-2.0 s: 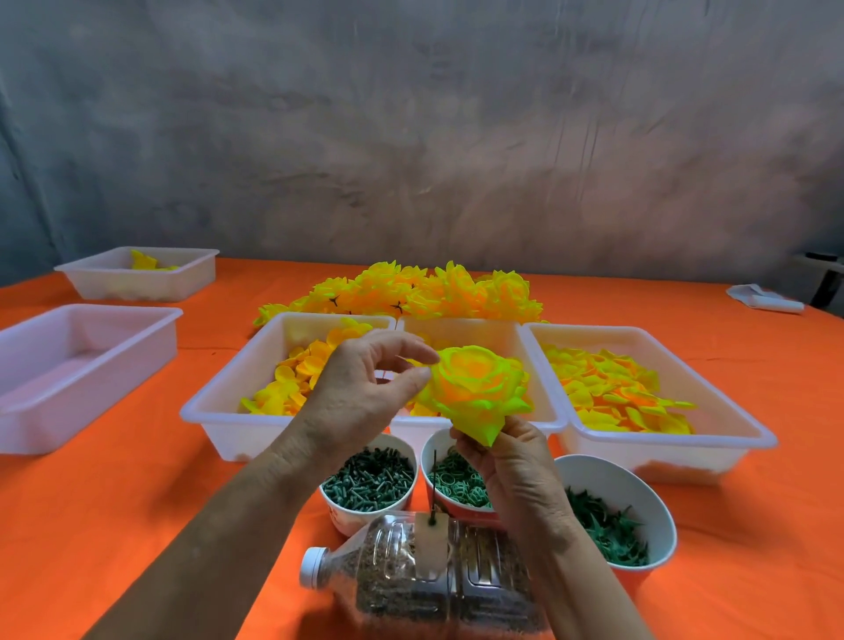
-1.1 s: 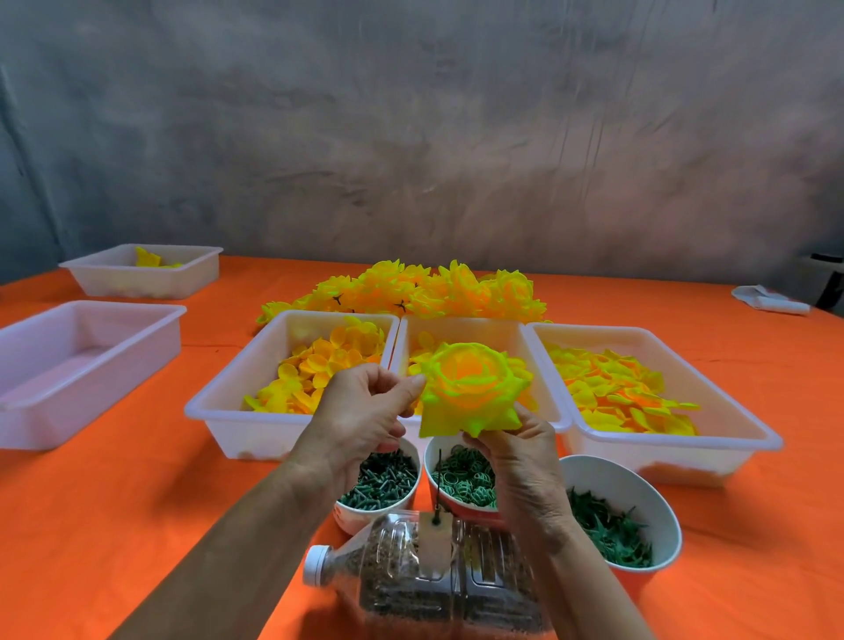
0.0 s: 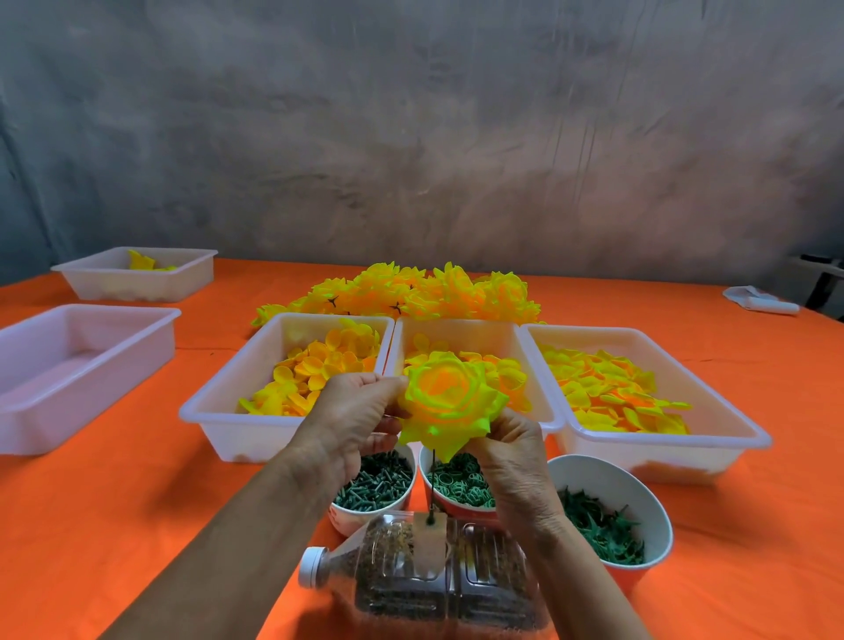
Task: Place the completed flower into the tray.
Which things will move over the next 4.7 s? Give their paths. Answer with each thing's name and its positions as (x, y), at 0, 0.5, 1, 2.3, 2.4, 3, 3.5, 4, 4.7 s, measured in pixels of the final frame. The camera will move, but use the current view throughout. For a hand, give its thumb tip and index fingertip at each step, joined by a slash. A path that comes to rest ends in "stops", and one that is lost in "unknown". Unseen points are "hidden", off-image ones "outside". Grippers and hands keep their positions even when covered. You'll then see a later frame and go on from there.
yellow artificial rose: (447, 400) (436, 407) (428, 415) (440, 414) (441, 412) (429, 394) (430, 342) (405, 316) (355, 262)
left hand: (409, 382)/(408, 392) (400, 360)/(398, 382) (397, 393)/(390, 402) (411, 392)/(399, 394) (412, 392)/(399, 396) (391, 365)/(390, 378) (364, 332)/(368, 345) (360, 300)/(368, 313) (322, 311)/(338, 321)
right hand: (443, 429)/(442, 411) (432, 427)/(433, 419) (417, 437)/(422, 409) (434, 442)/(431, 438) (436, 443)/(434, 444) (434, 423)/(430, 431) (428, 367)/(429, 364) (398, 334)/(397, 333) (349, 281)/(352, 279)

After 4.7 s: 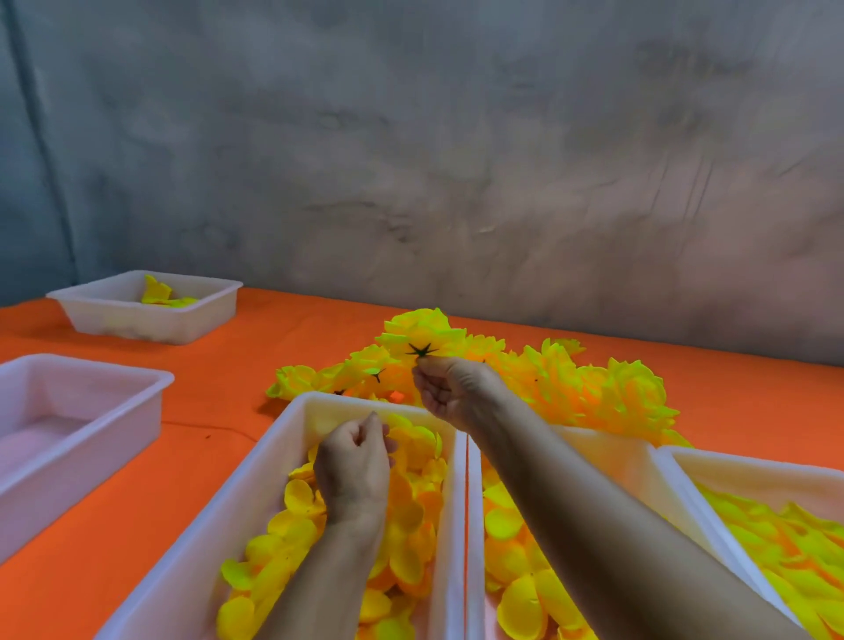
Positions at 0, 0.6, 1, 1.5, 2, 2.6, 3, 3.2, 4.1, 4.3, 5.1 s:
yellow artificial rose: (421, 337) (444, 359) stops
yellow fabric petal piece: hidden hidden hidden (347, 519) (360, 502) (374, 477) (395, 481) (397, 483) (394, 464) (399, 463) (406, 466)
left hand: (367, 415)/(391, 436) (325, 422)/(351, 426) (305, 445)/(323, 450) (291, 458)/(305, 446) (320, 444)/(330, 454) (338, 482)/(333, 485) (408, 457)/(386, 481) (414, 498)/(404, 506) (375, 438)/(370, 443) (388, 449)/(382, 451) (391, 453)/(384, 451)
right hand: (410, 367)/(417, 368) (422, 458)/(413, 454) (412, 507)/(396, 482) (362, 520)/(348, 496) (364, 497)/(371, 490) (409, 491)/(381, 453) (407, 478)/(387, 461) (411, 488)/(390, 462) (416, 466)/(411, 470) (420, 467)/(412, 469) (418, 445)/(404, 452)

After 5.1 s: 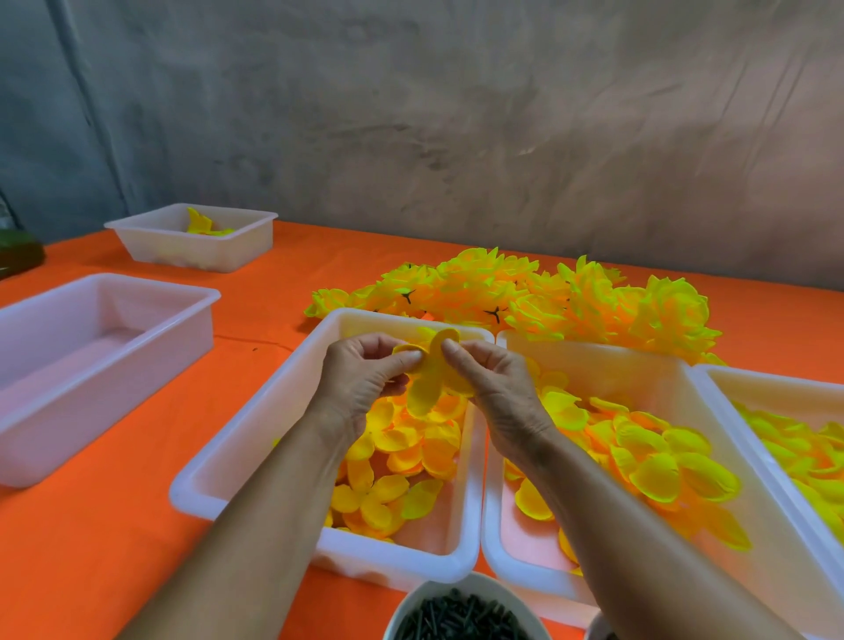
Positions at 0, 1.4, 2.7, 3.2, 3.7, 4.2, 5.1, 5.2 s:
left hand: (418, 354)/(412, 351) (424, 343)/(424, 348) (438, 361)/(432, 343) (440, 365)/(434, 352) (425, 343)/(435, 347) (419, 345)/(415, 343) (431, 352)/(431, 353) (434, 350)/(429, 358)
right hand: (444, 346)/(431, 353) (452, 341)/(442, 344) (450, 340)/(453, 329) (444, 349)/(435, 360) (450, 342)/(453, 349) (441, 346)/(433, 351) (437, 357)/(434, 365) (446, 352)/(441, 360)

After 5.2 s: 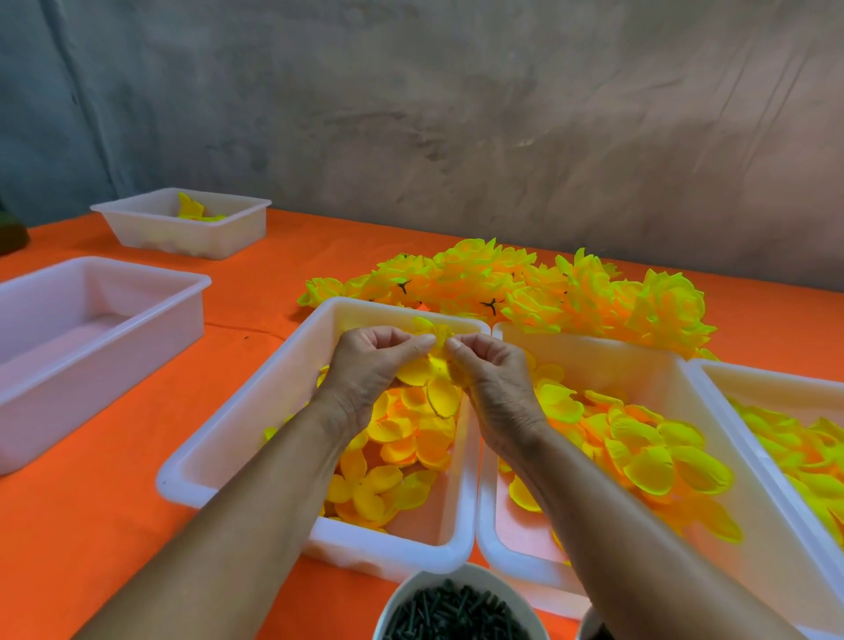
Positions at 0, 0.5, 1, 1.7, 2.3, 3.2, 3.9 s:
yellow fabric petal piece: (434, 362) (433, 361) (431, 363) (430, 385) (429, 384) (459, 386) (438, 362)
left hand: (430, 339)/(426, 347) (432, 343)/(430, 350) (411, 340)/(414, 345) (445, 361)/(435, 361) (448, 359)/(438, 356) (465, 384)/(464, 355) (359, 293)/(382, 309)
right hand: (443, 341)/(437, 350) (440, 340)/(429, 344) (448, 353)/(452, 357) (453, 361)/(449, 375) (451, 368)/(441, 371) (457, 354)/(449, 347) (464, 352)/(466, 326)

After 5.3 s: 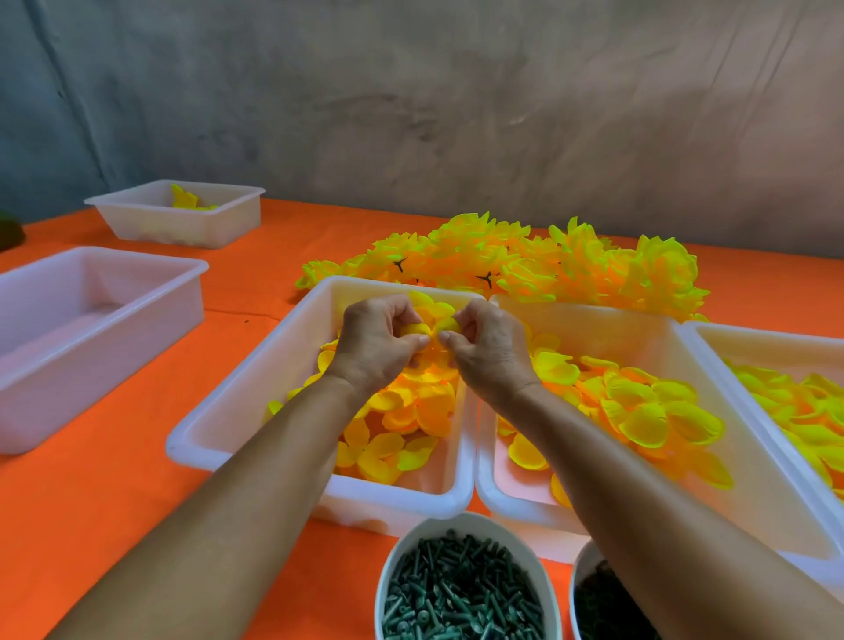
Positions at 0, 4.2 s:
left hand: (426, 338)/(420, 330) (414, 316)/(419, 326)

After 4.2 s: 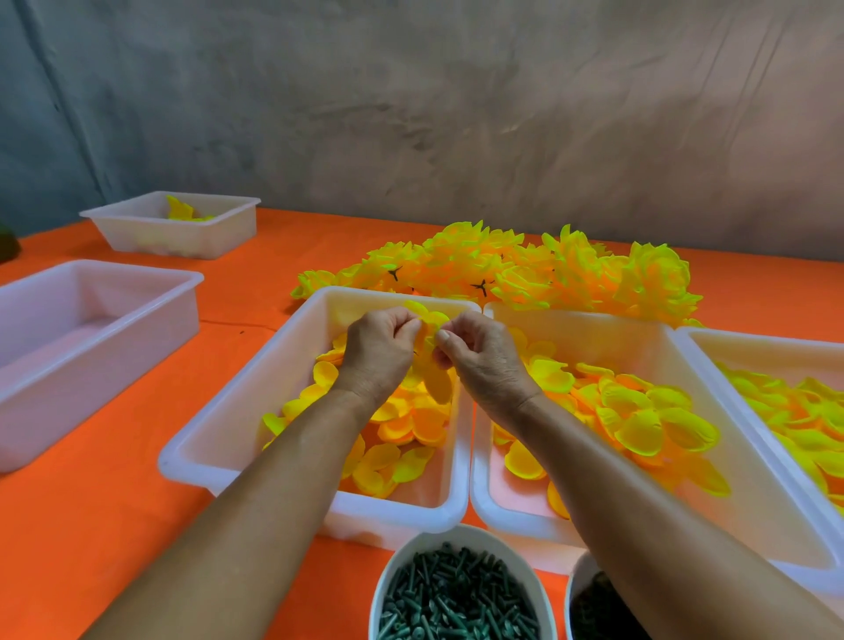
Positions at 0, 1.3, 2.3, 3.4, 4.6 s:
yellow fabric petal piece: (431, 352) (424, 323) (439, 327) (423, 326) (440, 334)
left hand: (409, 326)/(413, 336) (410, 319)/(392, 319) (408, 337)/(388, 325) (419, 330)/(410, 317) (381, 373)/(369, 373)
right hand: (439, 333)/(438, 341) (398, 361)/(417, 331) (441, 327)/(436, 316) (416, 343)/(430, 330) (443, 331)/(444, 322)

